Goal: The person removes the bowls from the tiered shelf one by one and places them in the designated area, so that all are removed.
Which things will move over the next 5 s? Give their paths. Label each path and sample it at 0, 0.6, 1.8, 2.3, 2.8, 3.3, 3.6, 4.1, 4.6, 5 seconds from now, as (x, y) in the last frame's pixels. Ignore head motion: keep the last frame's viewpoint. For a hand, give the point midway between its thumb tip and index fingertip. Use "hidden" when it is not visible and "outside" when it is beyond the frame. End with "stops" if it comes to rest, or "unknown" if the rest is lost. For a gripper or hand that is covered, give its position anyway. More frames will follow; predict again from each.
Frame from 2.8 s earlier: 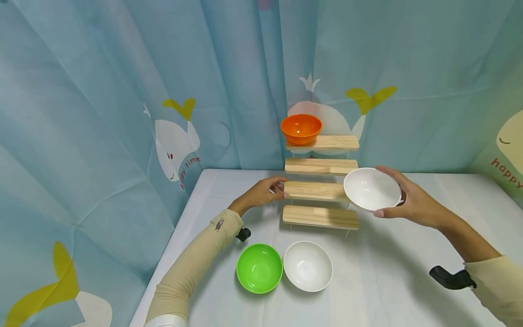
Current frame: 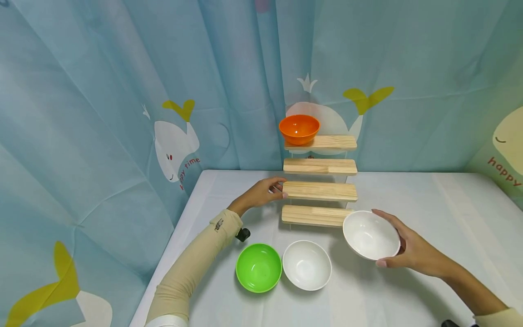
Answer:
white bowl: (371, 235) (371, 247) (362, 263) (360, 264) stops
right hand: (386, 236) (385, 246) (376, 260) (375, 262) (378, 264) (378, 265) (378, 265) (378, 265) (389, 255) (402, 233)

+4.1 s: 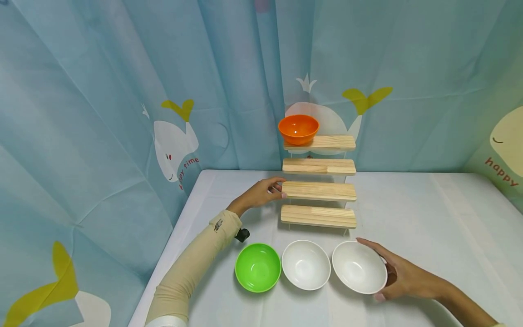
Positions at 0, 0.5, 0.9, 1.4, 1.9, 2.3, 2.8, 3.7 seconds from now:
right hand: (377, 265) (388, 254) (401, 233) (394, 204) (373, 178) (358, 160) (345, 143) (327, 123)

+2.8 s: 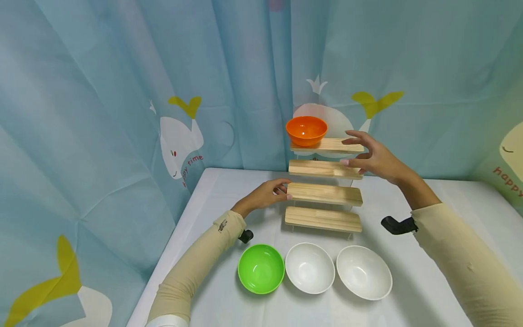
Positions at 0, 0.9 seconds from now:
right hand: (354, 147) (336, 125)

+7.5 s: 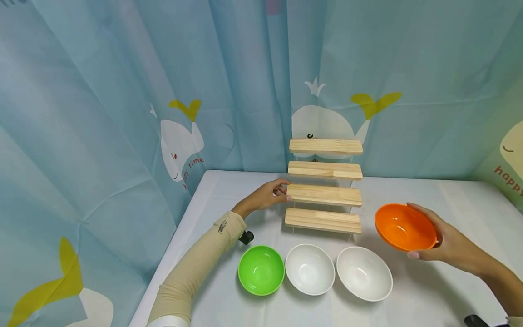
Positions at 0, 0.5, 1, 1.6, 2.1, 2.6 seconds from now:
orange bowl: (406, 228) (416, 248) (422, 263) (421, 272) stops
right hand: (419, 226) (429, 244) (432, 257) (430, 266) (433, 269) (435, 269)

